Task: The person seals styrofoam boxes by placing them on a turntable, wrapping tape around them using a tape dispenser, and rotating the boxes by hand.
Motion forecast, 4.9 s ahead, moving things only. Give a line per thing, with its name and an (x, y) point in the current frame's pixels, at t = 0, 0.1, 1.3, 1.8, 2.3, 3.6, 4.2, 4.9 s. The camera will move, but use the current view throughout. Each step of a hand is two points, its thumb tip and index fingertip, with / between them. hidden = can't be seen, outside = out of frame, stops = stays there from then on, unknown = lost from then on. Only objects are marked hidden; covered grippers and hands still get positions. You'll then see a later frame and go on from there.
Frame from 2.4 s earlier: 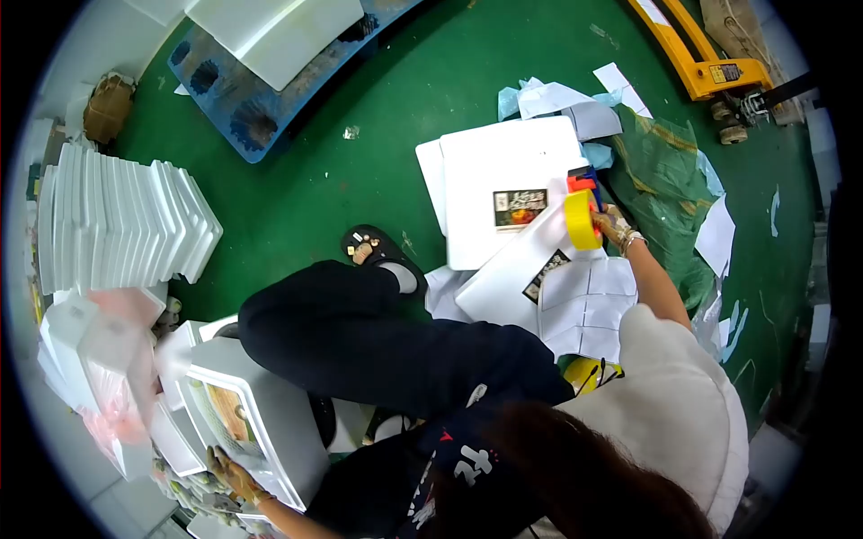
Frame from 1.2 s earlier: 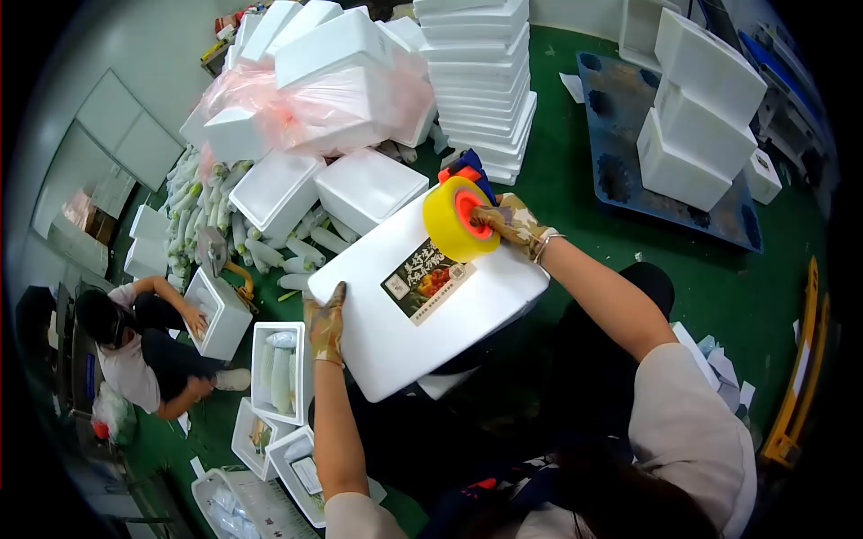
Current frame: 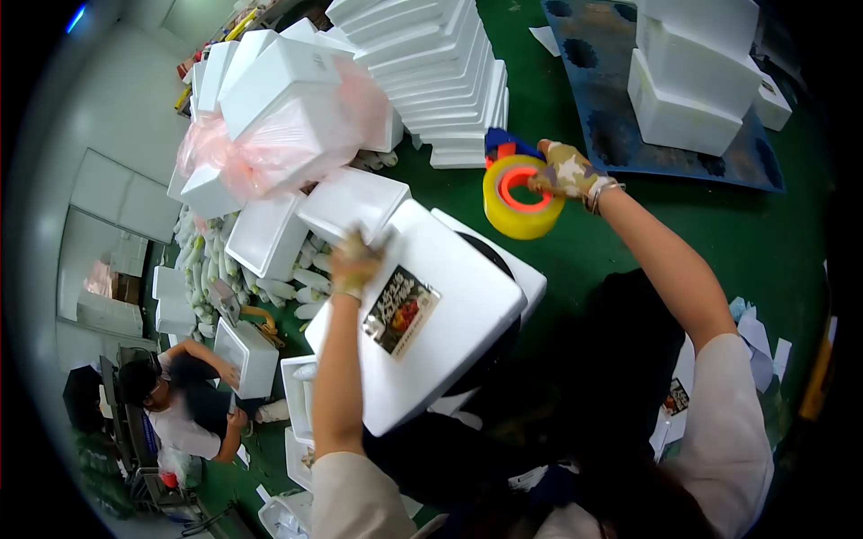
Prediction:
blue and orange tape dispenser with yellow tape: (519, 186) (501, 189) (516, 180) (453, 181) (514, 223) (616, 299) (585, 274) (583, 415)
white styrofoam box: (431, 330) (423, 321) (444, 330) (419, 303) (428, 314) (465, 294) (429, 304) (441, 314)
white styrofoam lid with label: (415, 317) (413, 314) (417, 322) (414, 304) (421, 308) (394, 281) (380, 301) (390, 302)
black round turntable: (485, 303) (482, 265) (496, 305) (478, 254) (486, 258) (489, 346) (487, 314) (492, 325)
left hand: (383, 237)/(356, 231) (396, 237)/(374, 245) (372, 239)/(356, 260) (403, 206)/(382, 203) (413, 209)/(403, 213) (453, 184)/(429, 172) (335, 204)/(334, 227) (429, 324)/(418, 285)
right hand: (528, 185)/(536, 161) (507, 184)/(507, 155) (522, 169)/(507, 143) (457, 174)/(440, 157) (525, 214)/(502, 188) (634, 294)/(628, 262) (605, 267)/(592, 234) (605, 417)/(610, 379)

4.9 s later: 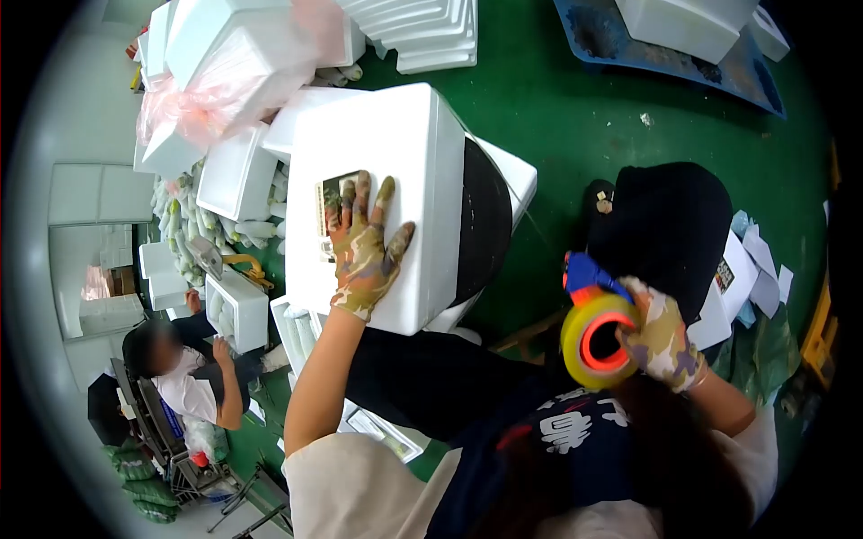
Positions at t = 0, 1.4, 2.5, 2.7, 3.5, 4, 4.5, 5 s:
blue and orange tape dispenser with yellow tape: (597, 326) (442, 387) (407, 128) (423, 133) (430, 124) (438, 113) (478, 125) (520, 118)
white styrofoam box: (418, 216) (419, 215) (367, 242) (379, 226) (372, 253) (259, 252) (345, 244) (326, 180)
white styrofoam lid with label: (357, 209) (353, 214) (346, 237) (365, 220) (306, 181) (206, 218) (234, 194) (375, 265)
black round turntable: (479, 222) (478, 244) (453, 223) (468, 192) (465, 258) (465, 258) (469, 246) (454, 226)
left hand: (403, 227)/(384, 181) (370, 187)/(347, 181) (426, 335)/(397, 334) (426, 315)/(413, 306) (345, 327)/(350, 320) (368, 305)/(309, 185) (389, 163)/(359, 105) (223, 160)/(218, 175)
right hand: (622, 328)/(625, 282) (436, 373)/(424, 336) (443, 109)/(393, 90) (444, 120)/(402, 102) (445, 115)/(405, 92) (444, 109)/(410, 87) (491, 120)/(447, 91) (535, 109)/(496, 79)

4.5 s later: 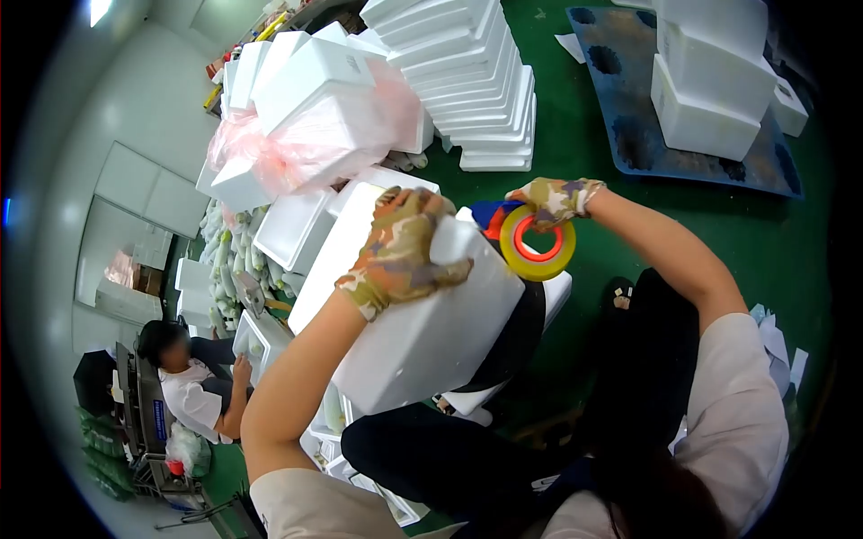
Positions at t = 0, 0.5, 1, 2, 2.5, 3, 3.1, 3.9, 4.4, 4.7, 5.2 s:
blue and orange tape dispenser with yellow tape: (529, 236) (562, 233) (576, 252) (630, 355) (513, 379) (564, 389) (581, 361) (496, 290) (495, 283) (517, 295) (556, 323)
white styrofoam box: (418, 317) (393, 260) (380, 302) (401, 321) (388, 317) (410, 303) (406, 303) (393, 307) (351, 315) (412, 316) (453, 306)
white styrofoam lid with label: (334, 256) (421, 341) (453, 301) (433, 267) (427, 256) hidden hidden hidden hidden hidden (468, 247)
black round turntable: (506, 337) (493, 319) (508, 321) (486, 300) (483, 285) (493, 299) (495, 302) (481, 293) stops
left hand: (465, 263)/(446, 212) (311, 220)/(300, 230) (445, 196)/(423, 177) (343, 178)/(335, 189) (343, 179)/(335, 188) (343, 180)/(332, 190) (339, 183)/(330, 188) (320, 279)/(309, 262) (426, 294)/(444, 253) (437, 293)/(445, 247) (453, 286)/(453, 233)
right hand: (540, 233)/(508, 204) (575, 226)/(547, 197) (585, 240)/(555, 212) (642, 346)/(620, 310) (504, 366)/(481, 351) (562, 385)/(554, 356) (594, 354)/(595, 324) (532, 307)/(524, 255) (520, 306)/(520, 249) (555, 307)/(541, 264) (578, 329)/(569, 302)

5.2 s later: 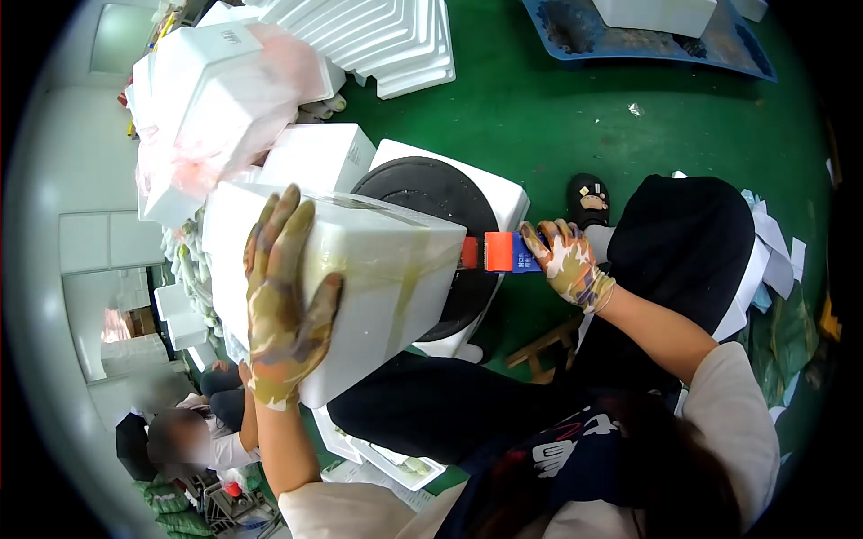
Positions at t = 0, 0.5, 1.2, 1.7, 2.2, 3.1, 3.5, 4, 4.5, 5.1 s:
blue and orange tape dispenser with yellow tape: (514, 252) (504, 267) (465, 327) (481, 352) (494, 305) (430, 217) (423, 196) (349, 194) (383, 181) (311, 150)
white styrofoam box: (353, 290) (348, 285) (358, 372) (346, 377) (356, 365) (357, 359) (354, 358) (349, 350) (340, 353) (301, 376)
white styrofoam lid with label: (357, 206) (342, 197) (302, 341) (294, 344) (302, 335) (307, 328) (302, 329) (298, 321) (292, 324) (256, 344)
left hand: (337, 272)/(314, 207) (339, 272)/(324, 239) (294, 444)/(272, 422) (297, 442)/(273, 420) (300, 445)/(271, 423) (292, 447)/(273, 430) (300, 435)/(280, 422) (297, 431)/(286, 421) (277, 433)/(282, 421) (253, 417)/(259, 398)
right hand: (542, 254)/(524, 226) (534, 269)/(515, 238) (493, 313)/(453, 310) (506, 361)/(464, 321) (536, 332)/(484, 288) (441, 242)/(418, 216) (429, 223)/(400, 200) (368, 194)/(367, 177) (375, 212)/(400, 160) (320, 180)/(315, 123)

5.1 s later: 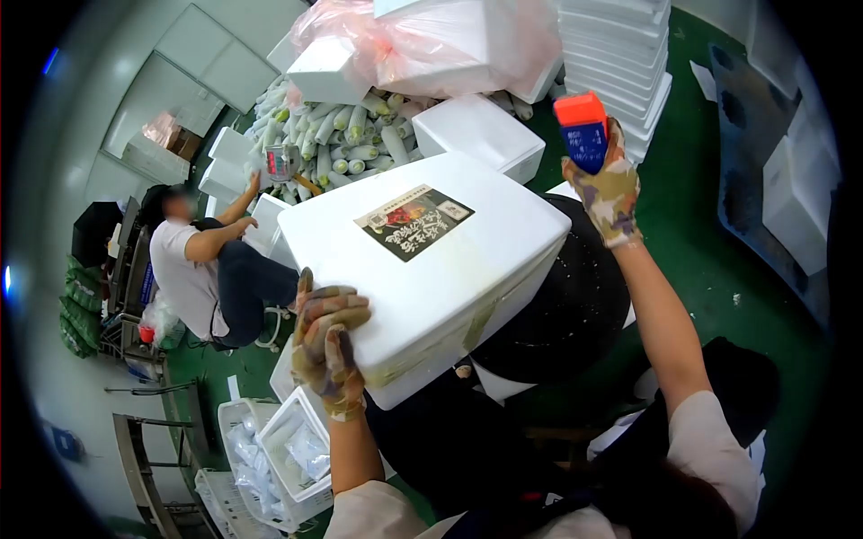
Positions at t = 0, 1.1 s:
blue and orange tape dispenser with yellow tape: (584, 133) (782, 307)
white styrofoam box: (452, 323) (628, 163)
left hand: (334, 328)/(355, 308) (718, 193)/(699, 192)
right hand: (570, 162)/(605, 119) (799, 320)/(795, 273)

